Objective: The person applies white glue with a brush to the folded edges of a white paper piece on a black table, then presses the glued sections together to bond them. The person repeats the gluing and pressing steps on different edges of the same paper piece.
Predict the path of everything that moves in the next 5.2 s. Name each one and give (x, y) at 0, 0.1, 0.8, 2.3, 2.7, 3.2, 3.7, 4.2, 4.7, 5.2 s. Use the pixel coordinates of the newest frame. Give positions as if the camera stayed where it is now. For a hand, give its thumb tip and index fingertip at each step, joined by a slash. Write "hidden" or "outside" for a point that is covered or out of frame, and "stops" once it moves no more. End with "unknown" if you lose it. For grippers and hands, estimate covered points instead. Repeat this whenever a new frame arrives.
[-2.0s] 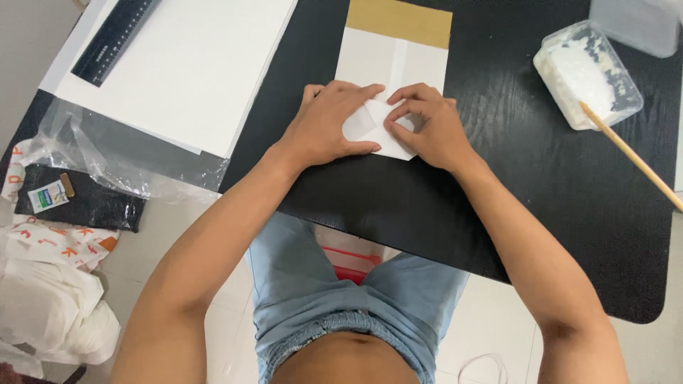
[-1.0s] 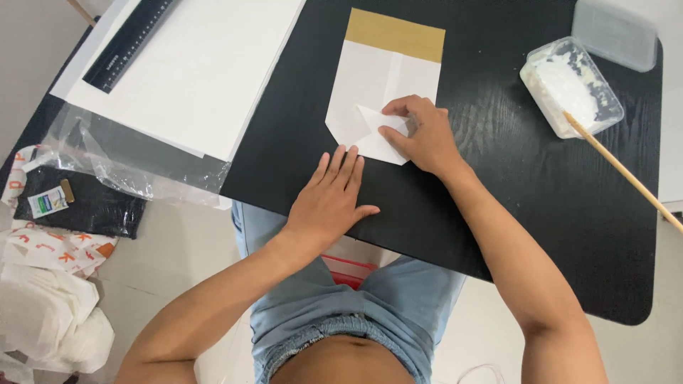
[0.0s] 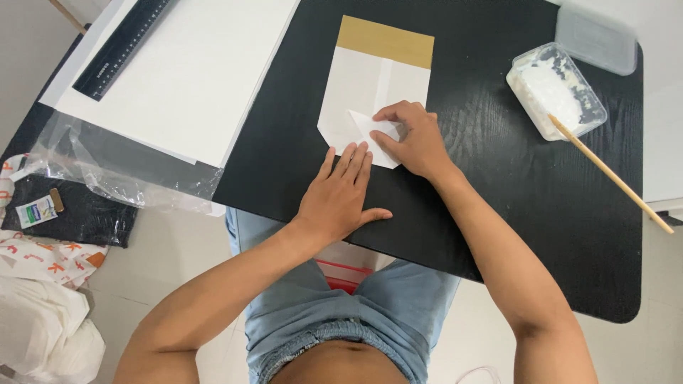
white paper bag with gold band: (378, 93) (377, 92) (377, 92) (378, 94) (378, 93) (379, 93) (379, 94) (375, 105) stops
left hand: (393, 215)/(370, 157) (392, 216)/(370, 157) (406, 229)/(388, 168) (397, 208)/(374, 147) (397, 206)/(375, 144) (353, 134)/(355, 111) (348, 119)/(351, 110) (343, 156)/(344, 155) (342, 178)/(338, 176) (347, 177)/(346, 173)
right hand: (374, 134)/(377, 121) (374, 134)/(377, 121) (375, 134)/(377, 122) (381, 126)/(380, 117) (389, 124)/(389, 116) (396, 129)/(396, 121) (404, 131)/(400, 119) (398, 167)/(397, 162) (398, 183)/(399, 182) (398, 186)/(383, 178)

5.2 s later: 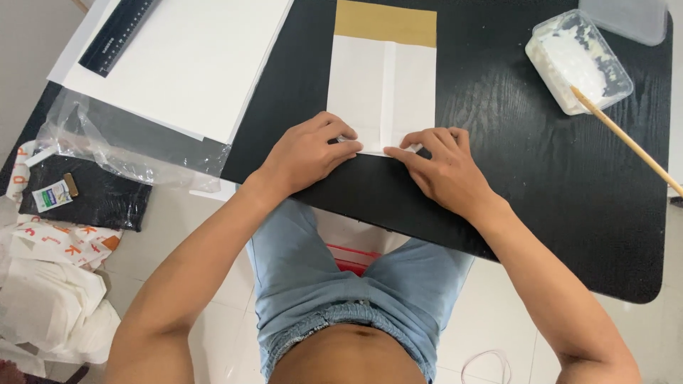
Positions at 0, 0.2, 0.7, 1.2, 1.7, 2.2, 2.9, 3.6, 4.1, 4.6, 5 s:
long wooden glue brush: (626, 139) (626, 139) (626, 139) (626, 139) (643, 113) (639, 86) (515, 135) (509, 137) (506, 142) (502, 144) (512, 137)
left hand: (355, 153)/(354, 149) (354, 152)/(352, 148) (354, 112)/(357, 111) (369, 155)/(361, 101) (372, 154)/(378, 127) (373, 152)/(378, 131) (373, 152)/(377, 133) (374, 151)/(379, 130) (374, 152)/(378, 131) (373, 153)/(378, 130) (371, 151)/(373, 140)
right hand: (408, 162)/(392, 154) (407, 161)/(396, 153) (438, 137)/(437, 124) (526, 138)/(523, 124) (648, 115)/(645, 108) (680, 103)/(664, 94) (518, 138)/(510, 133) (515, 135)/(506, 138) (503, 144)/(499, 139) (497, 146)/(496, 140) (512, 142)/(512, 136)

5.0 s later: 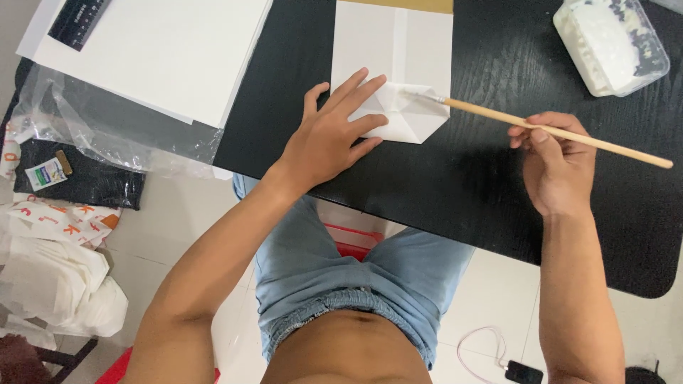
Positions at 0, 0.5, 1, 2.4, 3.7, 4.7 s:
white paper bag with gold band: (393, 53) (393, 53) (393, 53) (393, 53) (395, 52) (380, 89)
long wooden glue brush: (536, 127) (529, 134) (519, 139) (540, 136) (668, 114) (660, 115)
left hand: (375, 138)/(379, 126) (378, 139)/(383, 118) (377, 139)/(381, 124) (378, 138)/(383, 113) (390, 109)/(394, 93) (378, 228)/(378, 159)
right hand: (533, 130)/(532, 123) (528, 132)/(525, 129) (510, 137)/(507, 131) (540, 139)/(541, 130) (657, 107)/(655, 110) (420, 277)/(396, 264)

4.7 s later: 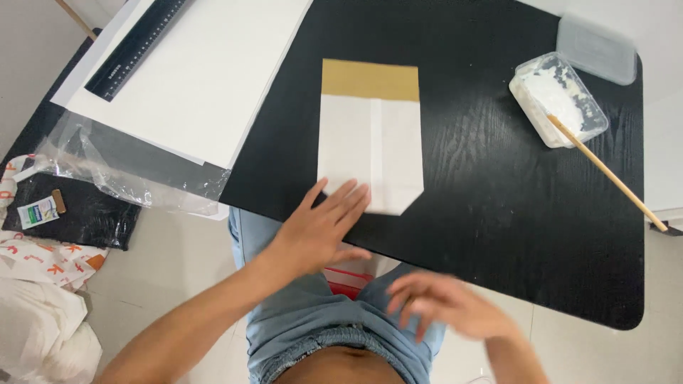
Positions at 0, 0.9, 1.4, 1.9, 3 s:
white paper bag with gold band: (370, 137) (374, 177) (373, 116) (372, 111) (377, 126)
left hand: (370, 257)/(369, 195) (334, 141)/(319, 86) (324, 41)/(286, 69) stops
right hand: (409, 304)/(387, 293) (428, 258)/(414, 271) (428, 167)/(423, 168) (421, 169)/(419, 174) (421, 193)/(416, 204)

